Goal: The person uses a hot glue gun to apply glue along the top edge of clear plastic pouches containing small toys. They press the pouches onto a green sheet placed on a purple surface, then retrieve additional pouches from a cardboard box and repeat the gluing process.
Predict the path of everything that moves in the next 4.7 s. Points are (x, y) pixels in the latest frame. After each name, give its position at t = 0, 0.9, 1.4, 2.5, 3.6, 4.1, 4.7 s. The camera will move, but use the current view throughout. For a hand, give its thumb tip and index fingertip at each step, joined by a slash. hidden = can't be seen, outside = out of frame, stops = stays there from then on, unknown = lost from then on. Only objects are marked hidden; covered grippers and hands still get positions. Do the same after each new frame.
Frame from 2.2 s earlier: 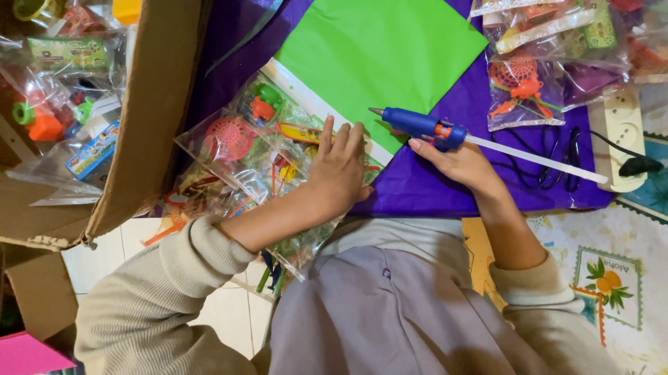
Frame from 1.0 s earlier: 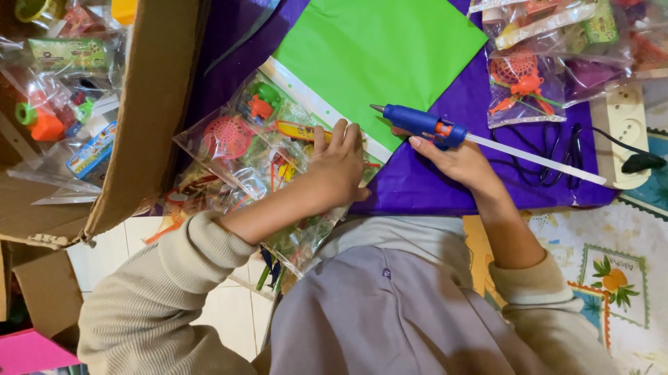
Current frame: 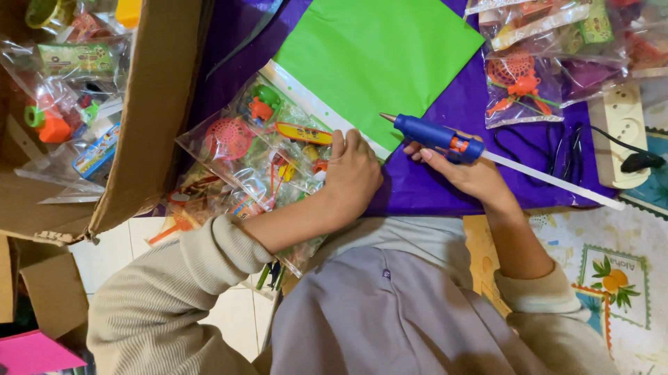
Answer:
blue hot glue gun: (436, 136) (453, 137) (450, 142) (417, 155) stops
left hand: (370, 164)/(363, 149) (376, 171)/(360, 143) (375, 157)/(362, 145) (374, 133)/(355, 139) (375, 136)/(355, 144) stops
right hand: (417, 151)/(409, 144) (431, 148)/(421, 155) (431, 153)/(425, 156) (409, 168)/(423, 170) (408, 163)/(427, 172) (409, 161)/(428, 173) (412, 166)/(431, 176)

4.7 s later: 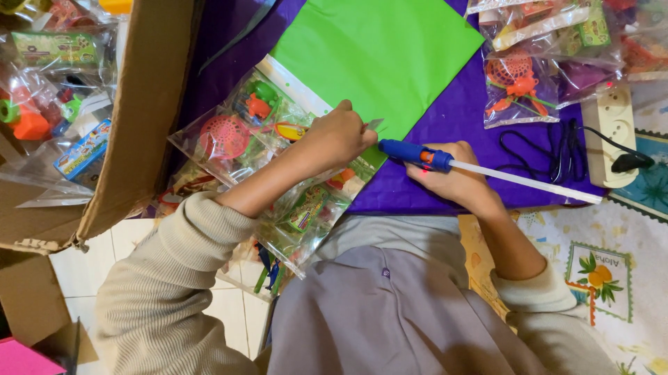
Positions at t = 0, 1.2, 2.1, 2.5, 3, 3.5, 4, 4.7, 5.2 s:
blue hot glue gun: (416, 154) (426, 158) (447, 158) (449, 158) (445, 159) (442, 160) (441, 159) (438, 157) (445, 160)
left hand: (370, 134)/(351, 141) (375, 146)/(354, 154) (365, 163)/(362, 139) (381, 172)/(364, 139) (373, 161)/(368, 153) (361, 162)/(357, 155) (365, 160)/(357, 146) (367, 150)/(361, 145) (364, 153)/(356, 149)
right hand: (408, 164)/(427, 175) (420, 176)/(440, 178) (441, 175)/(448, 174) (441, 175)/(446, 172) (437, 177)/(442, 171) (436, 176)/(441, 173) (433, 173)/(441, 174) (433, 173)/(438, 172) (438, 176)/(446, 177)

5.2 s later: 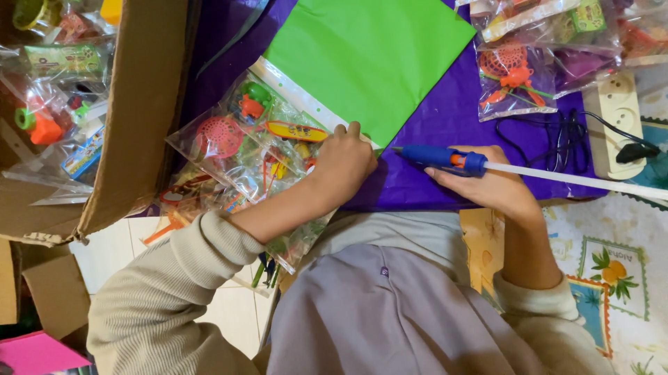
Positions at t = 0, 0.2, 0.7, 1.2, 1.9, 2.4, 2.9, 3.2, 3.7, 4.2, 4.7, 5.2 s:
blue hot glue gun: (444, 159) (436, 166) (417, 161) (414, 159) (415, 157) (415, 157) (415, 157) (417, 158) (420, 160) (422, 161) (414, 163) (437, 167)
left hand: (365, 154)/(357, 151) (366, 149)/(356, 150) (365, 137)/(352, 152) (366, 136)/(355, 151) (368, 138)/(357, 153) (368, 138)/(357, 154) (368, 137)/(357, 157) (366, 137)/(356, 156) (367, 139)/(357, 155) (367, 138)/(358, 155) (369, 147)/(361, 157) (368, 156)/(365, 153)
right hand: (436, 176)/(444, 177) (429, 182)/(443, 186) (410, 172)/(427, 178) (406, 168)/(420, 176) (405, 165)/(413, 172) (405, 165)/(412, 171) (406, 165)/(421, 176) (406, 164)/(426, 179) (409, 168)/(434, 180) (412, 170)/(435, 181) (409, 179)/(434, 184) (431, 182)/(452, 188)

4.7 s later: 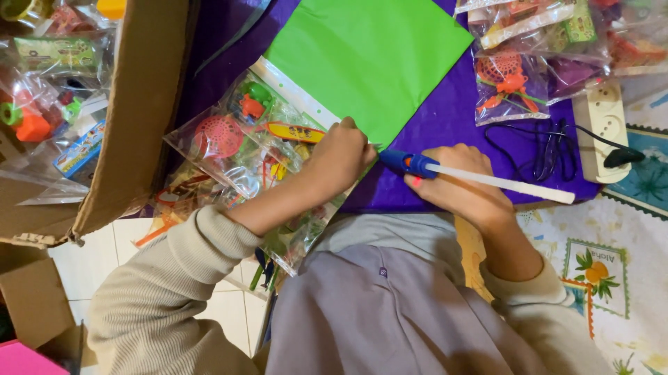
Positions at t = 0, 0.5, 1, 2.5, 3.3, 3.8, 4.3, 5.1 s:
blue hot glue gun: (411, 164) (434, 168) (436, 167) (434, 165) (416, 163) stops
left hand: (367, 147)/(358, 157) (365, 157)/(362, 154) (366, 153)/(364, 152) (366, 150)/(360, 147) (367, 145)/(360, 147) (367, 144)/(358, 141) (365, 143)/(356, 139) (365, 143)/(361, 147)
right hand: (407, 179)/(430, 184) (429, 182)/(448, 189) (428, 177)/(439, 183) (423, 179)/(428, 176) (408, 176)/(420, 181) (408, 173)/(422, 179) (406, 173)/(423, 179) (408, 168)/(425, 177)

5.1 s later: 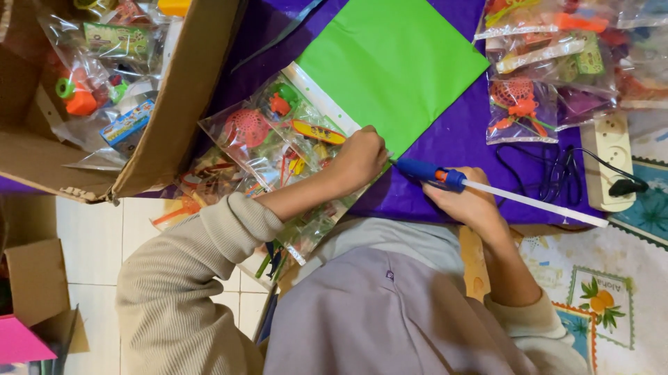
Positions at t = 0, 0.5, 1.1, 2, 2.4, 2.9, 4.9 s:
blue hot glue gun: (430, 174) (431, 174) (425, 179) (439, 142) (437, 133) (437, 139) (437, 139)
clear pouch with yellow toy skateboard: (316, 160) (317, 160) (319, 159) (321, 162) (324, 164) (320, 165) (329, 164)
left hand: (382, 154)/(378, 158) (384, 154)/(383, 156) (384, 166)/(385, 162) (384, 184)/(391, 164) (386, 183)/(392, 166) (367, 163)/(370, 150) (309, 131)/(297, 111)
right hand: (421, 181)/(436, 192) (424, 182)/(440, 195) (426, 195)/(439, 196) (466, 164)/(450, 135) (469, 150)/(454, 127) (417, 183)/(392, 162) unknown

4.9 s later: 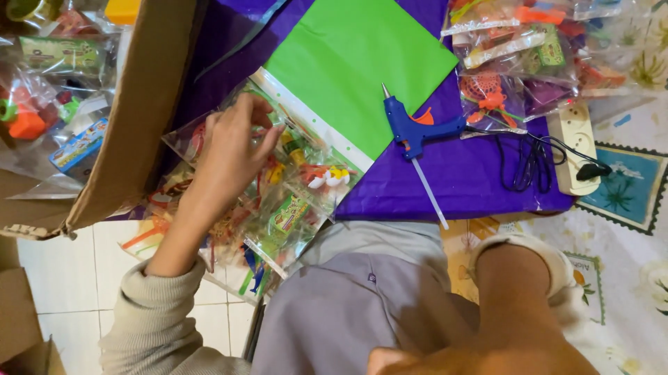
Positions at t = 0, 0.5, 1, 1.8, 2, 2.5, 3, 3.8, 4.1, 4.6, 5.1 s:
clear pouch with yellow toy skateboard: (308, 166) (308, 166) (296, 162) (298, 169) (295, 171) (290, 174) (294, 178) (285, 208) stops
clear pouch with pink toy net and orange-green toy: (228, 125) (228, 125) (223, 129) (227, 134) (232, 131) (234, 120) (216, 153) (209, 187) (209, 187) (209, 187) hidden
open cardboard box of toy pouches: (69, 106) (69, 106) (69, 106) (69, 106) (69, 106) (69, 106) (69, 106) (108, 94) (118, 97) (127, 109) (145, 121)
left hand: (282, 134)/(267, 115) (253, 119)/(250, 99) (229, 171)/(227, 153) (239, 195)/(244, 176) (252, 182)/(259, 158) (262, 165)/(271, 134) (246, 209)/(247, 181) (171, 177)/(169, 187) (174, 184)/(177, 199) (184, 203)/(189, 215) (208, 219)/(210, 232)

